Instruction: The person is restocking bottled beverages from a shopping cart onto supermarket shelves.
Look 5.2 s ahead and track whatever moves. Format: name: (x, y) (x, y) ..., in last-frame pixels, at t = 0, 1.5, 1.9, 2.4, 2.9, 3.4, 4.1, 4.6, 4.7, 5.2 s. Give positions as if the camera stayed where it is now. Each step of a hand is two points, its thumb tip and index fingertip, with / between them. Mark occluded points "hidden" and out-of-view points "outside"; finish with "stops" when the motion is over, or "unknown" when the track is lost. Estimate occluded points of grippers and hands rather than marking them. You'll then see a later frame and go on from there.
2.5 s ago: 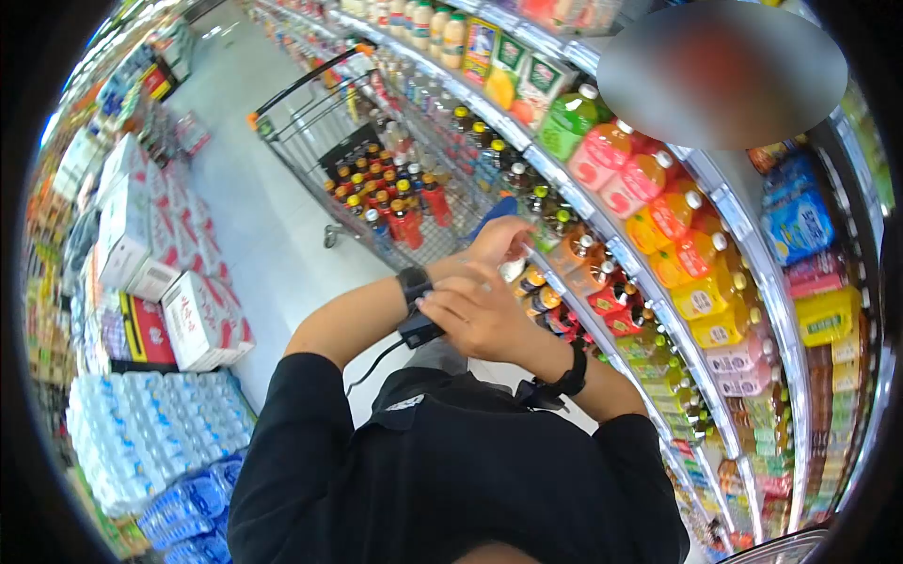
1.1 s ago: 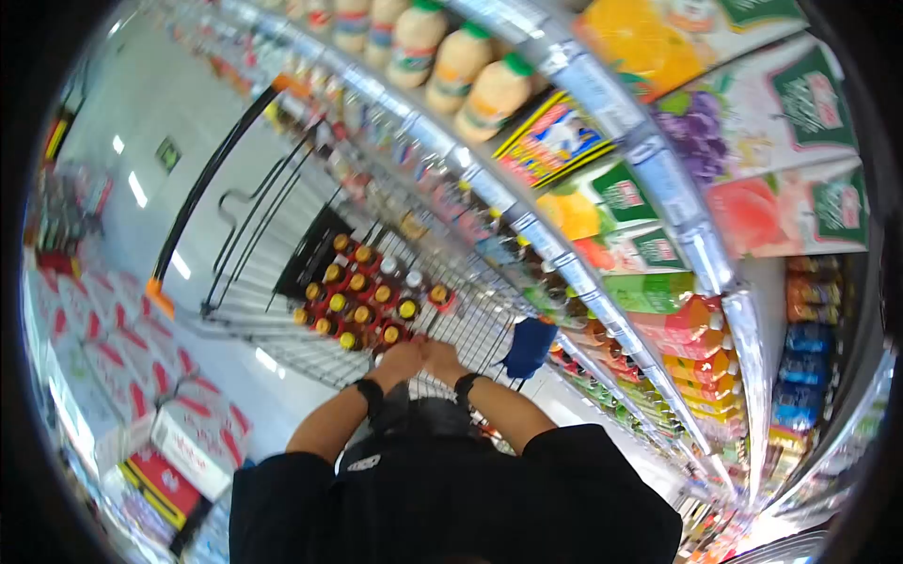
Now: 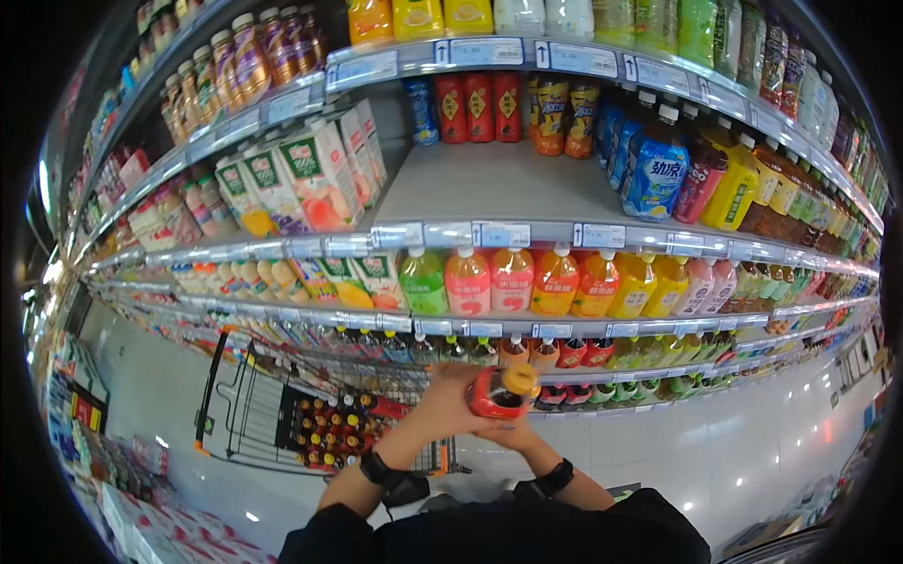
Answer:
red-labeled sour plum drink bottle: (499, 393) (483, 396) (487, 397) (492, 347) (427, 376) (413, 373) (445, 346) (453, 379) (447, 342) (431, 390)
left hand: (494, 424)/(490, 375) outside outside outside (404, 406)/(444, 345) (412, 419)/(415, 363) (212, 539)/(300, 504) outside/(304, 546) (326, 517)/(286, 408) (420, 419)/(461, 377)
right hand: (470, 435)/(478, 393) (459, 434)/(460, 399) (460, 439)/(463, 399) (464, 399)/(469, 358) (441, 451)/(412, 390) (422, 450)/(417, 379) (493, 429)/(422, 411) (494, 420)/(426, 404) (500, 431)/(422, 413) (456, 407)/(417, 442)

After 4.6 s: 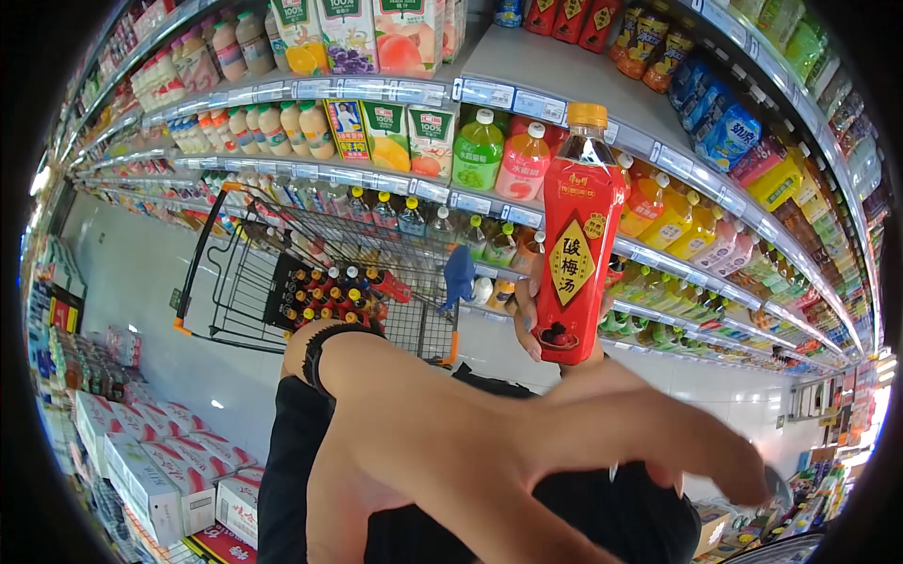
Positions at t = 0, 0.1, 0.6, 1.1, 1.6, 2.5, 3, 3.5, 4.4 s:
red-labeled sour plum drink bottle: (576, 240) (589, 197) (566, 244) (532, 213) (544, 232) (628, 262) (688, 205) (643, 50) (603, 28)
left hand: (503, 541)/(667, 420) (558, 389)/(606, 183) (561, 273)/(587, 239) (559, 270)/(541, 215) (563, 303)/(547, 237) (627, 288)/(642, 260) (691, 235)/(688, 189) (654, 76)/(636, 50) (603, 35)/(594, 25)
right hand: (613, 291)/(532, 265) (620, 302)/(538, 272) (586, 268)/(542, 302) (580, 289)/(499, 258) (569, 313)/(503, 248) (632, 329)/(595, 287) (654, 238)/(673, 201) (626, 86)/(631, 64) (592, 49)/(615, 43)

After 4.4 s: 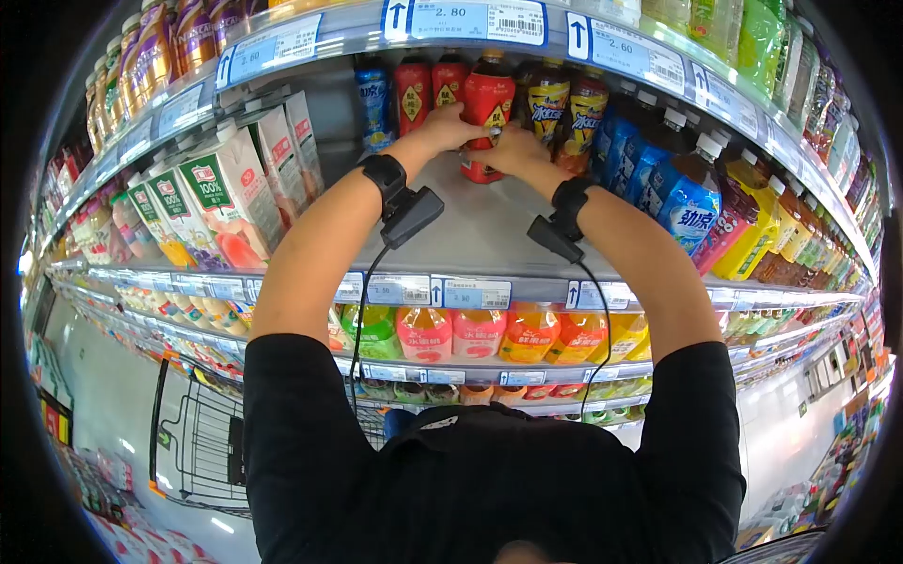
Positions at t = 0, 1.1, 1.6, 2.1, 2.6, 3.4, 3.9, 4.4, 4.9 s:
left hand: (484, 132)/(473, 121) (484, 123)/(465, 134) (559, 158)/(541, 149) unknown
right hand: (473, 158)/(507, 135) (474, 148)/(494, 158) (502, 152)/(511, 154) unknown

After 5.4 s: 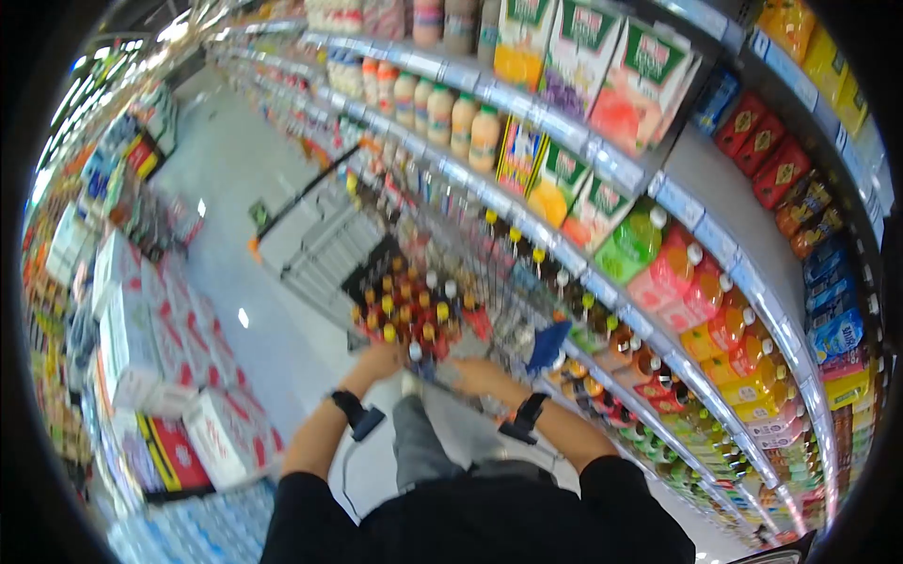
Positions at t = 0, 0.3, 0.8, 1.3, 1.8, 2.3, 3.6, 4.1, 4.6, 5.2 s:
red-labeled sour plum drink bottle: hidden (420, 339) (421, 332) (425, 336) (520, 444) (613, 541) (503, 443) (503, 482) (578, 500) (693, 530)
left hand: (402, 359)/(402, 357) (417, 350)/(409, 353) (424, 354)/(421, 351) (441, 336)/(449, 314) (507, 493)/(532, 444) unknown
right hand: (457, 383)/(452, 362) (427, 337)/(427, 324) (424, 334)/(428, 327) (418, 337)/(431, 315) (472, 479)/(540, 451) (537, 563)/(588, 525) (424, 494)/(504, 451) (434, 517)/(500, 476) (528, 521)/(570, 492) (688, 509)/(717, 489)

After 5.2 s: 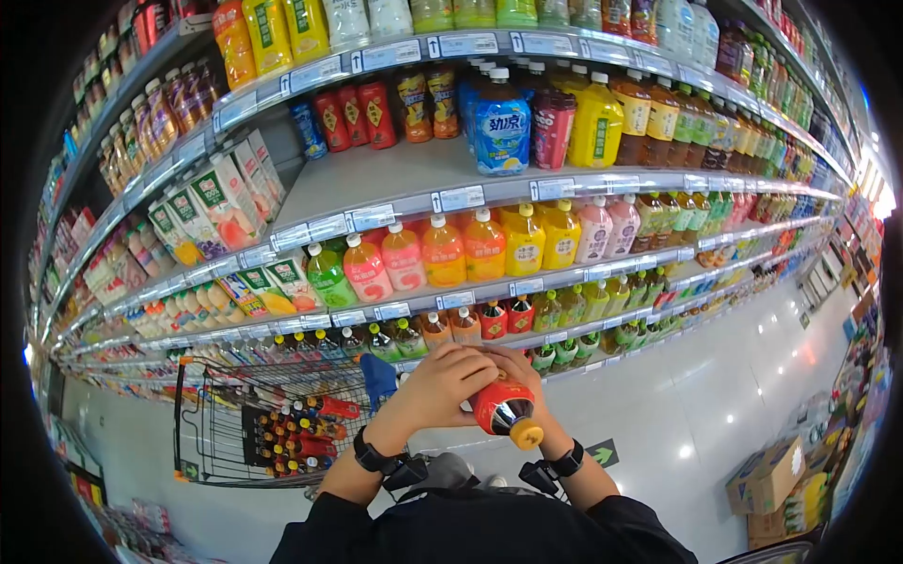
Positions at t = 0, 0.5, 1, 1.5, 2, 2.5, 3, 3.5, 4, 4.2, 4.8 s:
red-labeled sour plum drink bottle: (498, 402) (396, 257) (328, 143) (338, 128) (348, 120) (348, 119) (349, 119) (348, 115) (350, 123) stops
left hand: (480, 410)/(495, 374) (390, 271)/(384, 233) (327, 160)/(313, 139) (335, 129)/(330, 127) (347, 136)/(343, 138) (347, 133)/(344, 138) (347, 137)/(346, 135) (337, 146)/(338, 139) (351, 198)/(356, 204) (404, 365)/(405, 362) (472, 471)/(464, 462)
right hand: (482, 392)/(485, 354) (391, 238)/(370, 205) (335, 176)/(332, 153) (332, 154)/(341, 139) (360, 144)/(368, 144) (359, 145)/(363, 151) (360, 145)/(365, 153) (350, 157)/(363, 158) (415, 211)/(401, 195) (512, 318)/(500, 299) (519, 427)/(520, 412)

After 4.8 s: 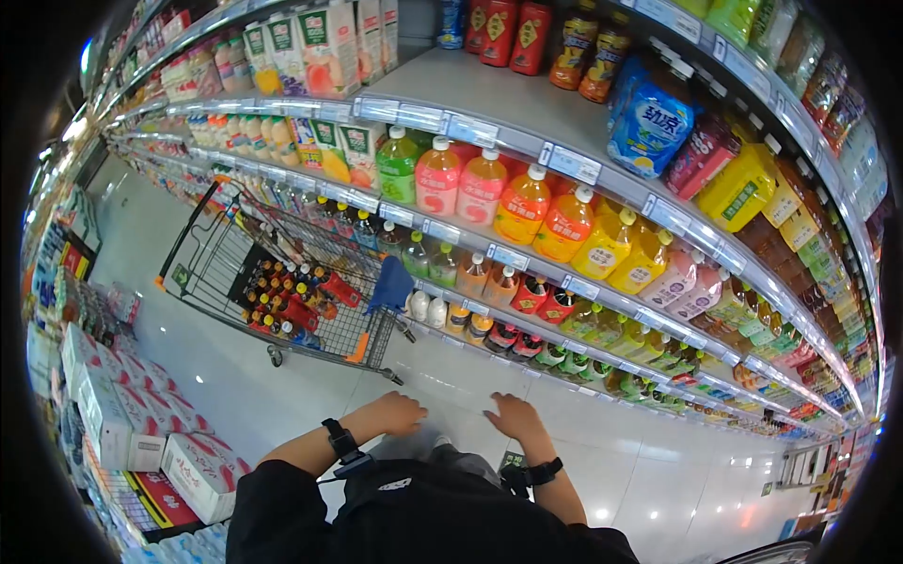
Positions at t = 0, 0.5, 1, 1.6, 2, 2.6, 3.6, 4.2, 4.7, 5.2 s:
yellow-capped iced tea bottle: (315, 298) (315, 298) (315, 298) (315, 298) (310, 304) (315, 304) (224, 292) (285, 351) (368, 379) (428, 328)
left hand: (418, 430)/(417, 416) (321, 444)/(324, 438) (255, 421)/(259, 416) (262, 297)/(267, 298) (290, 295)/(295, 303) (281, 302)/(289, 292) (172, 307)/(188, 280) (208, 396)/(227, 355) (305, 457)/(330, 398) (379, 370)/(411, 308)
right hand: (488, 416)/(498, 402) (368, 414)/(375, 399) (268, 379)/(273, 366) (286, 297)/(293, 284) (295, 290)/(297, 281) (292, 295)/(295, 289) (194, 335)/(204, 310) (229, 414)/(253, 370) (336, 433)/(364, 435) (420, 363)/(447, 362)

